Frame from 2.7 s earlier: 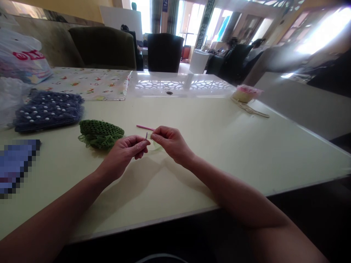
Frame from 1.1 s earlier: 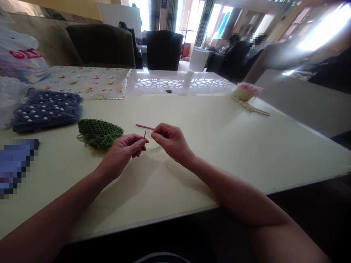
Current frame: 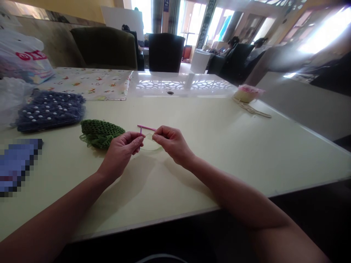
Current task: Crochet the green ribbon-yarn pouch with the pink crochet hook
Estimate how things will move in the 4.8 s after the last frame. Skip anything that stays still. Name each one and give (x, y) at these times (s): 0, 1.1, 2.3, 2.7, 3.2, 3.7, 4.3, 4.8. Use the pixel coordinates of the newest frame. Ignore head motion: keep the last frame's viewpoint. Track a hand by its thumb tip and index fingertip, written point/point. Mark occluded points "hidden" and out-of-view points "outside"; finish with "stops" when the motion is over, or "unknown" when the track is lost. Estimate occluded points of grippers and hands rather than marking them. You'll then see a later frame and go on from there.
small purple yarn needle: (141, 133) (147, 138) (148, 139) (148, 141) (147, 143) (149, 146) (148, 139) (147, 141)
light green ribbon yarn strand: (153, 145) (156, 147) (156, 150) (159, 155) (158, 154) (156, 153) (154, 152) (153, 152)
left hand: (145, 138)/(145, 138) (152, 144)/(149, 148) (152, 144)/(149, 151) (152, 146)/(151, 151) (153, 147)/(150, 152) (146, 143)/(145, 147) (144, 137)/(144, 142) (148, 141)/(145, 140)
right hand: (153, 137)/(157, 142) (154, 137)/(156, 143) (150, 138)/(153, 145) (147, 141)/(150, 144) (147, 142)/(150, 144) (150, 145)/(152, 147) (151, 141)/(155, 142) (150, 143)/(153, 145)

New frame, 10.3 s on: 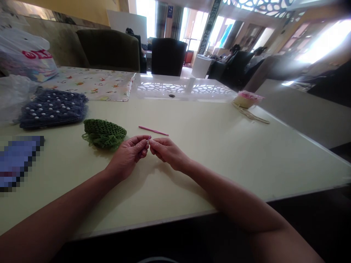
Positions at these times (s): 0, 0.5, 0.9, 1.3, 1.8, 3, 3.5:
small purple yarn needle: (148, 141) (137, 141) (135, 140) (139, 141) (148, 142) (150, 141) (139, 141)
left hand: (149, 140)/(151, 138) (141, 135)/(145, 139) (148, 141)/(143, 149) (142, 134)/(149, 136) (149, 144)/(154, 137) (151, 143)/(154, 135) (150, 141)/(152, 138)
right hand: (149, 139)/(154, 153) (153, 139)/(155, 148) (146, 144)/(152, 151) (151, 141)/(155, 148) (153, 140)/(157, 146) (153, 141)/(154, 147) (150, 136)/(153, 144)

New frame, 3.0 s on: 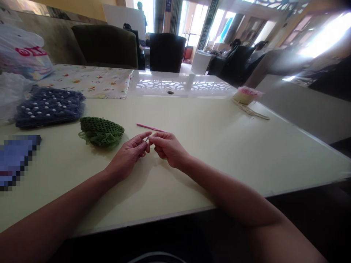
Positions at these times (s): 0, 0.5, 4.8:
small purple yarn needle: (148, 139) (136, 139) hidden
right hand: (150, 139)/(151, 145) (147, 134)/(150, 141) outside

